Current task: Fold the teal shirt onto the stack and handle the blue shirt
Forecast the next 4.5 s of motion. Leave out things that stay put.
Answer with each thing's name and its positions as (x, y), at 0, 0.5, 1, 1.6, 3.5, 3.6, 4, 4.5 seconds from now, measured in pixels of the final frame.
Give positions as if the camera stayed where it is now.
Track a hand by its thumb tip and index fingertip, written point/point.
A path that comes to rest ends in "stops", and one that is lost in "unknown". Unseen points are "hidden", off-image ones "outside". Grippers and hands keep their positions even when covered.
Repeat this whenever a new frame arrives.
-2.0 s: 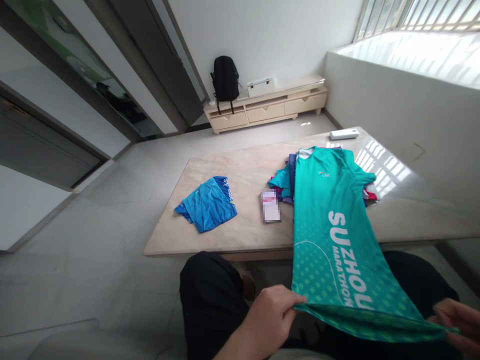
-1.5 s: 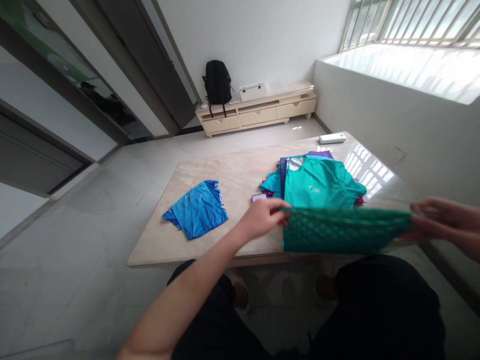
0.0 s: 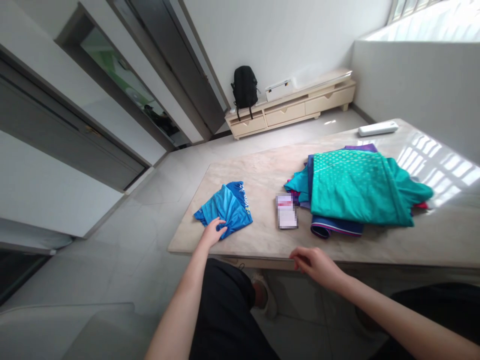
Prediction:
blue sports shirt: (226, 209) (225, 209) (226, 209) (226, 209) (312, 307) (312, 312) (305, 342) (292, 293)
left hand: (227, 226)/(226, 223) (228, 226)/(227, 226) (227, 225)/(226, 224) (228, 221)/(227, 220) (291, 300)/(290, 306) (289, 307)/(287, 313) (275, 286)/(273, 289) (264, 263)/(270, 262)

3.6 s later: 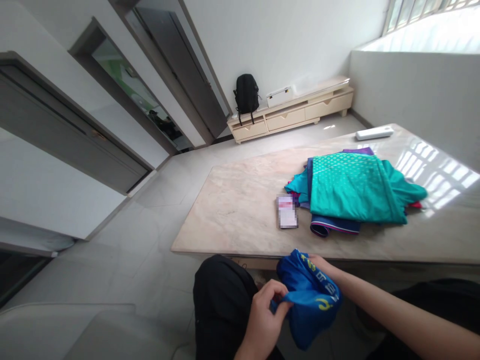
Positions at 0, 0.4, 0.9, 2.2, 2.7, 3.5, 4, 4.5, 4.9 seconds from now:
blue sports shirt: (309, 296) (302, 315) (288, 281) (316, 283) (295, 280) (285, 302) (276, 291) (270, 286) (296, 295)
left hand: (290, 299)/(287, 304) (276, 276)/(274, 281) (266, 258)/(271, 257) (313, 297)/(301, 271) (268, 255)/(269, 259) (256, 262)/(258, 273) (240, 257)/(244, 260) (227, 256)/(230, 257) (291, 272)/(293, 285)

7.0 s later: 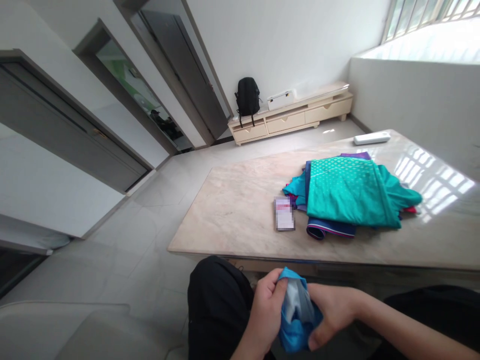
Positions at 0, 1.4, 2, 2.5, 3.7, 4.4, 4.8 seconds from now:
blue sports shirt: (298, 310) (305, 296) (302, 315) (289, 288) (265, 280) (284, 285) (306, 301)
left hand: (291, 274)/(298, 279) (286, 297)/(283, 297) (297, 303)/(301, 303) (268, 283)/(269, 286) (214, 265)/(216, 257) (259, 273)/(266, 265) (301, 285)/(302, 265)
right hand: (315, 327)/(294, 307) (321, 285)/(321, 278) (298, 311)/(296, 310) (307, 272)/(305, 275) (331, 269)/(330, 266) (310, 290)/(293, 268) (298, 293)/(312, 301)

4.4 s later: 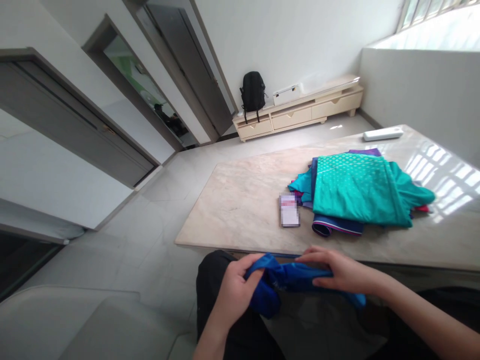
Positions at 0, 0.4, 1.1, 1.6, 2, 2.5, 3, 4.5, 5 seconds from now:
blue sports shirt: (289, 279) (311, 295) (312, 284) (306, 282) (314, 310) (309, 284) (310, 285) (295, 279) (308, 293)
left hand: (265, 266)/(271, 259) (306, 280)/(307, 260) (297, 297)/(291, 289) (280, 293)/(293, 290) (302, 296)/(306, 279) (282, 270)/(286, 270) (289, 277)/(290, 275) (249, 280)/(260, 274) (259, 300)/(262, 284)
right hand: (314, 285)/(297, 263) (303, 287)/(317, 295) (315, 274)/(309, 278) (316, 277)/(315, 267) (309, 286)/(301, 286) (326, 266)/(314, 261) (326, 258)/(317, 256) (328, 248)/(324, 247) (355, 275)/(350, 271)

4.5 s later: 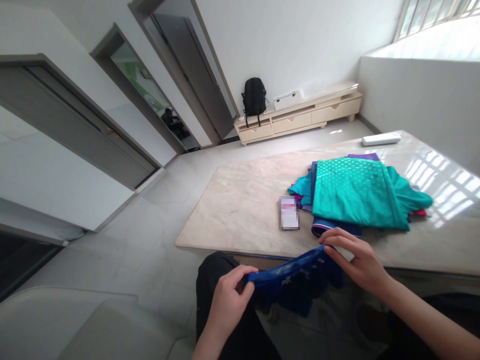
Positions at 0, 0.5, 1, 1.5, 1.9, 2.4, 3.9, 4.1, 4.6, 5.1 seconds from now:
blue sports shirt: (295, 281) (307, 294) (311, 310) (299, 329) (298, 338) (308, 328) (304, 319) (304, 330) (303, 317) (309, 317)
left hand: (249, 282)/(260, 275) (258, 301)/(262, 285) (256, 280)/(261, 279) (279, 284)/(283, 287) (295, 297)/(296, 299) (297, 301)/(304, 303) (290, 306)/(299, 307) (292, 311)/(301, 313) (277, 284)/(284, 279) (282, 287)/(291, 282)
right hand: (327, 250)/(323, 249) (353, 276)/(348, 272) (364, 292)/(364, 284) (316, 297)/(324, 301) (301, 306)/(311, 316) (303, 304)/(308, 314) (312, 309)/(316, 291) (310, 316)/(309, 277) (318, 304)/(309, 297) (304, 311)/(301, 297)

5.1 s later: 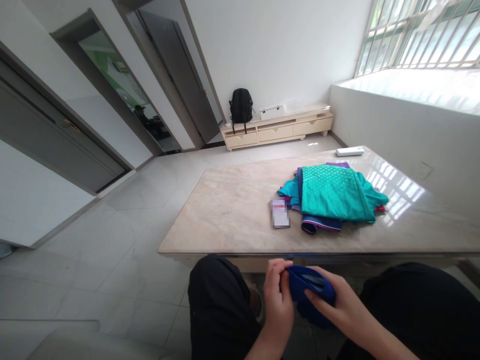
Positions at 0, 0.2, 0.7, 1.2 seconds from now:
blue sports shirt: (310, 294) (316, 309) (316, 310) (325, 306)
left hand: (284, 272)/(292, 267) (289, 281)/(299, 275) (304, 301)/(299, 305) (309, 322)/(305, 322)
right hand: (306, 289)/(301, 280) (303, 289)/(315, 301) (309, 294)/(319, 306) (327, 289)/(331, 298)

